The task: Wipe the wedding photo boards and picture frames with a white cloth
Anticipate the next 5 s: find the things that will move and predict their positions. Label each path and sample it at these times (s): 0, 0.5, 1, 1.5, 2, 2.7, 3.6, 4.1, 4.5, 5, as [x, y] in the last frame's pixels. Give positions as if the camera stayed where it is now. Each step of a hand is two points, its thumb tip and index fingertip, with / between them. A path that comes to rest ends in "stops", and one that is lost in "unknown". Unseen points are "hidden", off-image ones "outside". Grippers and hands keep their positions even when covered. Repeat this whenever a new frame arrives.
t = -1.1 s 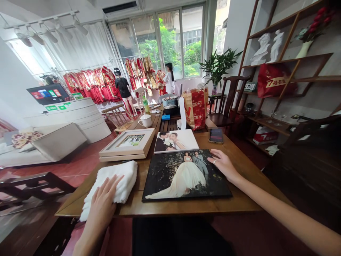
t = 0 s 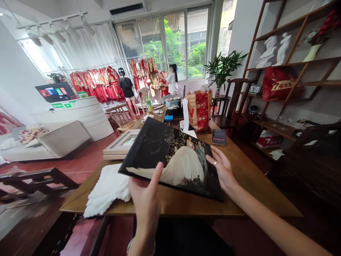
white cloth: [110, 188] [110, 188] [110, 188] [110, 188] [110, 188] [110, 188] [110, 188] [128, 173] [164, 167] [164, 168]
dark wedding photo board with white back and stand: [176, 158] [202, 131] [205, 179] [202, 180] [192, 177] stops
right hand: [207, 155]/[210, 146] [244, 127]/[205, 124] [235, 159]/[215, 156] [226, 163]/[209, 168] [216, 164]/[216, 159] [213, 168]/[214, 160] [209, 164]/[208, 153] [207, 164]/[205, 155] [206, 164]/[204, 155] [205, 167]/[205, 154]

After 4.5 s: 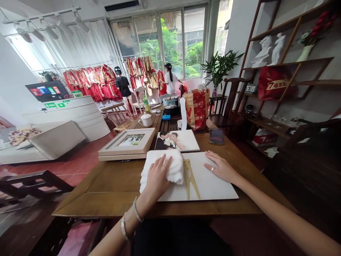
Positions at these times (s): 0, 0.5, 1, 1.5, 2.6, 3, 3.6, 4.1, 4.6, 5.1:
white cloth: [162, 168] [162, 168] [165, 162] [171, 193] [188, 164] [200, 187] [216, 206] [192, 163] [198, 181] [195, 193]
left hand: [165, 179]/[171, 158] [164, 182]/[174, 162] [171, 169]/[174, 153] [175, 215]/[182, 178] [200, 176]/[197, 155] [217, 210]/[212, 175] [242, 232]/[225, 186] [205, 175]/[200, 155] [209, 200]/[207, 171] [210, 217]/[207, 181]
right hand: [204, 164]/[202, 154] [204, 167]/[203, 154] [204, 167]/[203, 154] [204, 165]/[203, 155] [209, 161]/[202, 155] [209, 162]/[203, 155] [211, 160]/[205, 152] [209, 162]/[203, 153] stops

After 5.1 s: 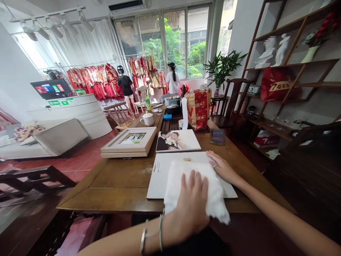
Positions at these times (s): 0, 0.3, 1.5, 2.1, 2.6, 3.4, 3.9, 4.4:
white cloth: [195, 191] [192, 176] [170, 170] [168, 162] [164, 196] [158, 193] [163, 163] [169, 176]
left hand: [208, 214]/[207, 179] [201, 195]/[202, 169] [175, 184]/[181, 161] [173, 172]/[178, 156] [162, 218]/[177, 183] [155, 220]/[168, 181] [169, 172]/[170, 154] [173, 190]/[179, 168]

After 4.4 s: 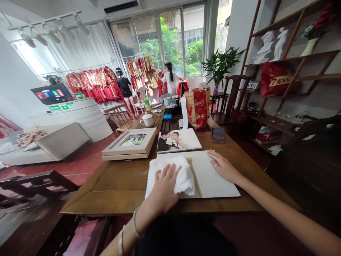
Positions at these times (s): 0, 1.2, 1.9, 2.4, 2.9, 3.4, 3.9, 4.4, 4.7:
white cloth: [170, 176] [184, 163] [193, 167] [203, 197] [196, 163] [205, 189] [203, 176] [198, 176] [197, 174]
left hand: [174, 191]/[180, 168] [194, 174]/[194, 155] [205, 181]/[201, 159] [219, 224]/[215, 184] [209, 176]/[203, 155] [220, 215]/[216, 178] [217, 196]/[211, 166] [214, 194]/[206, 165] [212, 191]/[205, 165]

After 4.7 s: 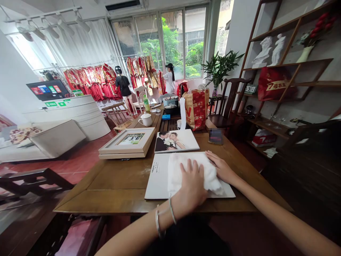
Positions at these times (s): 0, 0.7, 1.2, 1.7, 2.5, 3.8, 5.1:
white cloth: [193, 174] [188, 160] [174, 185] [169, 164] [162, 167] [161, 190] [177, 160]
left hand: [208, 191]/[202, 165] [195, 169]/[194, 153] [180, 205]/[185, 174] [176, 174]/[178, 156] [165, 179]/[171, 160] [163, 210]/[172, 181] [183, 169]/[185, 158]

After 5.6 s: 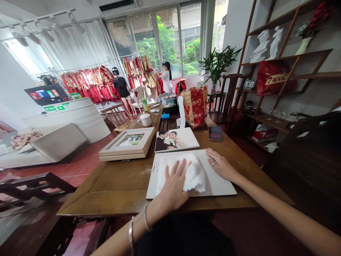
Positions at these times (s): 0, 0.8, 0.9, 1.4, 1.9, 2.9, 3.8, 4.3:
white cloth: [182, 174] [193, 182] [192, 171] [202, 187] [198, 164] [197, 167] [189, 177] [177, 169]
left hand: [186, 188]/[191, 163] [205, 205]/[206, 173] [202, 187]/[202, 162] [217, 210]/[212, 173] [210, 178]/[207, 156] [209, 177]/[210, 160] [199, 185]/[201, 172] [181, 178]/[188, 161]

